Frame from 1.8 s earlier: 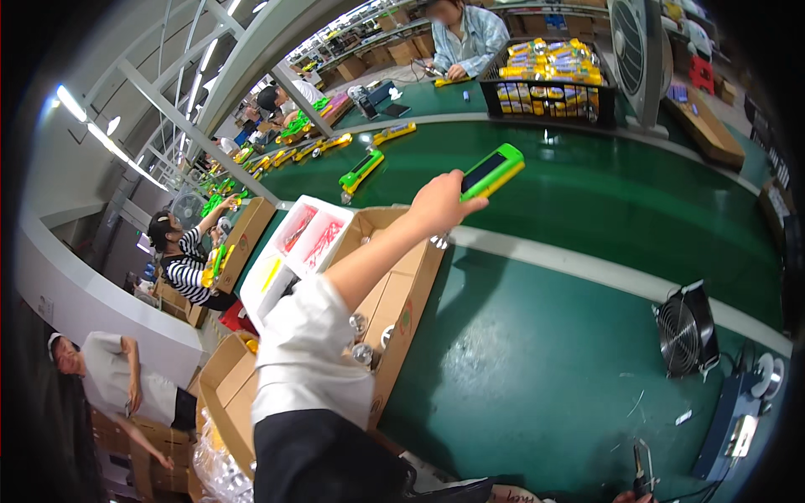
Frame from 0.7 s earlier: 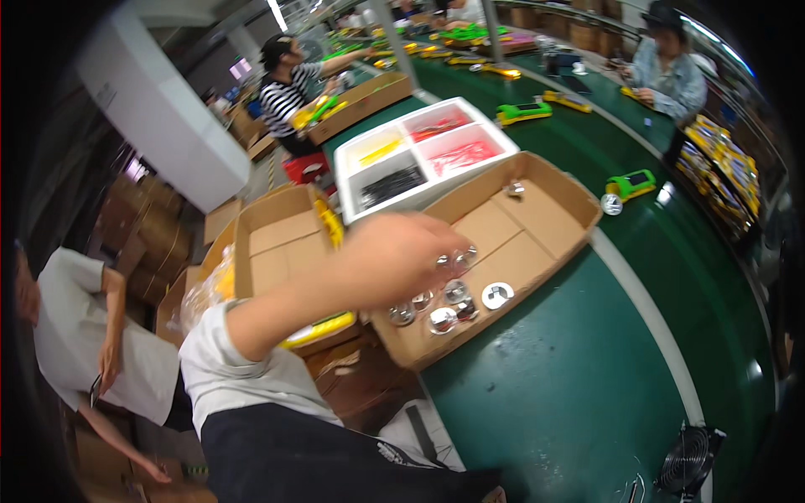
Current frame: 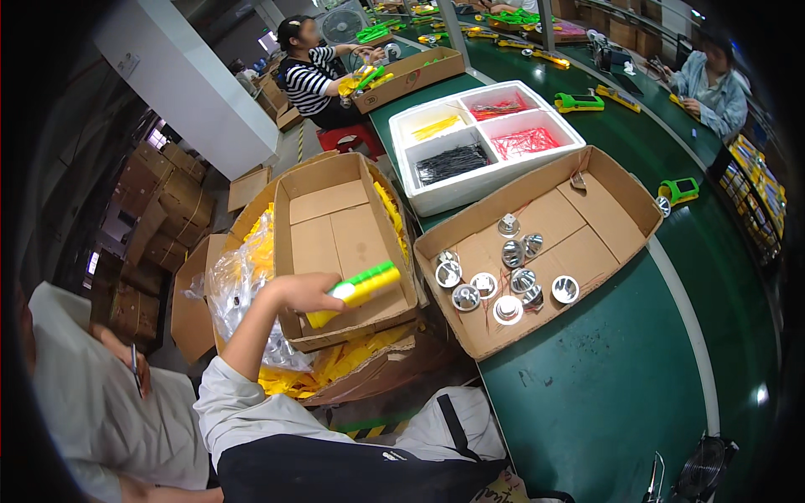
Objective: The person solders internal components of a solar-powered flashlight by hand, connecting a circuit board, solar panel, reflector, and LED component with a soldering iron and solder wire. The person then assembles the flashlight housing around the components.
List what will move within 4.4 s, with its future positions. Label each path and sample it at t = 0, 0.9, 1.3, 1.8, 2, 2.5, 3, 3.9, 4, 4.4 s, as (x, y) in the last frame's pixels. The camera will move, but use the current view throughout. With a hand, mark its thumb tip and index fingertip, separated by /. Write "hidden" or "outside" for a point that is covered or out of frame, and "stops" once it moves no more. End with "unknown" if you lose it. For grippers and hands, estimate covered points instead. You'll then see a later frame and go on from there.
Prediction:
green and yellow solar flashlight: (352, 292) (606, 416) (611, 422) (605, 429) (606, 434) (613, 437) (596, 435) (574, 437) (573, 439) (569, 442)
soldering iron: (653, 484) outside outside outside outside outside outside (655, 450) stops
left hand: (346, 311)/(342, 291) (586, 425)/(602, 399) (587, 428)/(600, 401) (568, 425)/(591, 403) (568, 432)/(589, 408) (564, 424)/(594, 403) (547, 425)/(574, 402) (535, 430)/(565, 408) stops
right hand: outside outside outside outside outside outside outside (569, 466)/(599, 438) (564, 463)/(590, 432) (566, 460)/(589, 429)

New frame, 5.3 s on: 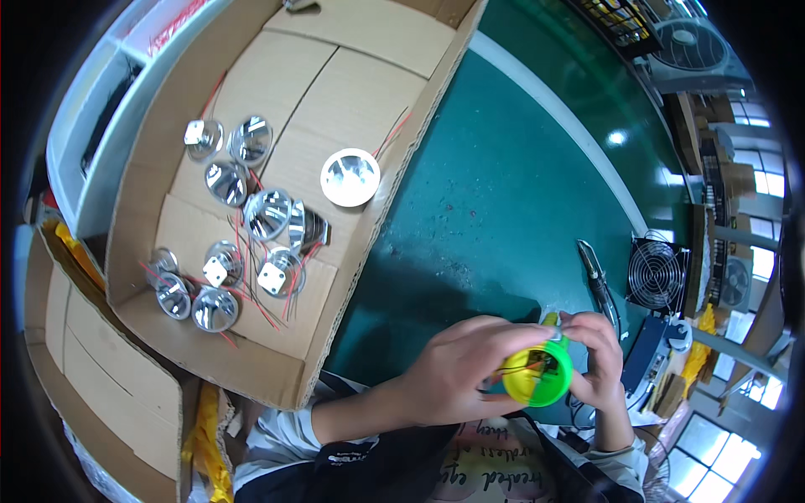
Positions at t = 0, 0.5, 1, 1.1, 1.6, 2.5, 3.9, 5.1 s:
green and yellow solar flashlight: (540, 366) (564, 369) (567, 370) (568, 370) (593, 370) (576, 340) (517, 321) (509, 360)
silver reflector with wired LED: hidden hidden hidden hidden hidden (518, 339) (502, 241) (490, 298)
left hand: (526, 391)/(542, 327) (543, 395)/(562, 352) (547, 394)/(563, 365) (548, 394)/(565, 365) (570, 406)/(598, 369) (545, 379)/(546, 289) (506, 324)/(529, 301) (488, 365)/(507, 331)
right hand: (548, 371)/(564, 331) (570, 360)/(582, 333) (572, 361)/(586, 336) (571, 360)/(587, 335) (589, 354)/(594, 336) (558, 364)/(581, 326) (505, 378)/(550, 320) (487, 369)/(527, 343)

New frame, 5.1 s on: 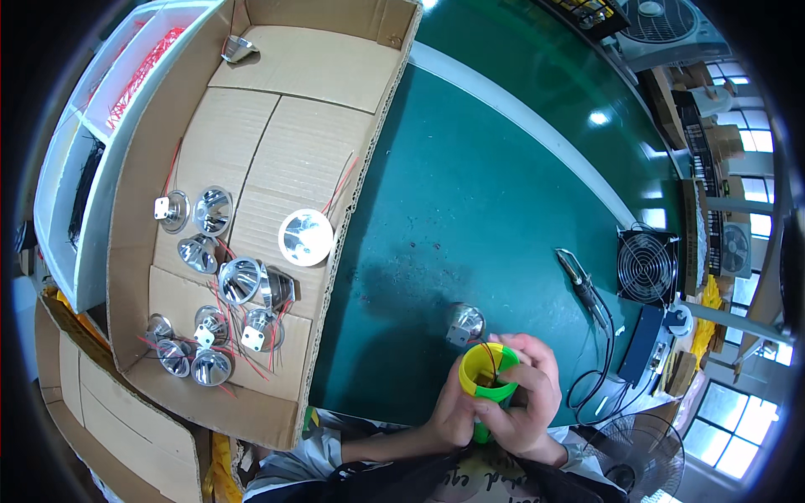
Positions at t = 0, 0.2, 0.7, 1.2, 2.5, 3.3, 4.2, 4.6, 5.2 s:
green and yellow solar flashlight: (488, 381) (490, 381) (491, 391) (493, 405) (525, 435) (526, 432) (521, 428) (518, 425) (501, 414)
silver reflector with wired LED: (464, 323) (466, 322) (455, 336) (458, 349) (451, 437) (463, 421) (443, 424) (432, 462) (386, 439)
left hand: (468, 388)/(489, 349) (471, 391)/(493, 354) (480, 415)/(499, 353) (470, 426)/(507, 376) (497, 500)/(547, 421) (506, 497)/(554, 408) (513, 494)/(530, 404) outside/(524, 449) (439, 487)/(433, 417)
right hand: (466, 394)/(502, 367) (468, 408)/(499, 374) (475, 439)/(500, 397) (481, 452)/(507, 418) (509, 411)/(524, 374) (502, 403)/(518, 371) (502, 403)/(526, 374) (513, 406)/(541, 386) (502, 409)/(560, 405)

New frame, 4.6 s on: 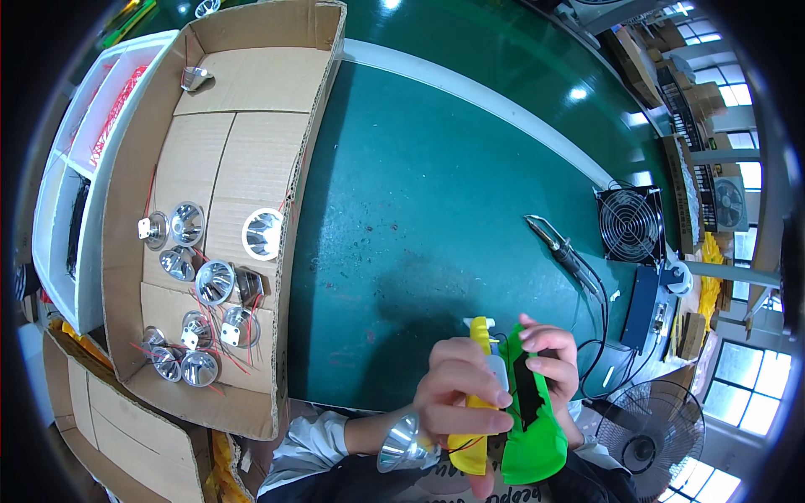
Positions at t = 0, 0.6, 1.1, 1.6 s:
green and yellow solar flashlight: (503, 402) (487, 393) (452, 367) (436, 353)
silver reflector with wired LED: (406, 445) (361, 423) (344, 362) (333, 339)
left hand: (489, 495)/(503, 427) (430, 475)/(408, 399) (400, 395)/(369, 337) (375, 379)/(356, 350)
right hand: (502, 384)/(528, 359) (492, 389)/(552, 378) (493, 392)/(490, 385) (493, 400)/(492, 393)

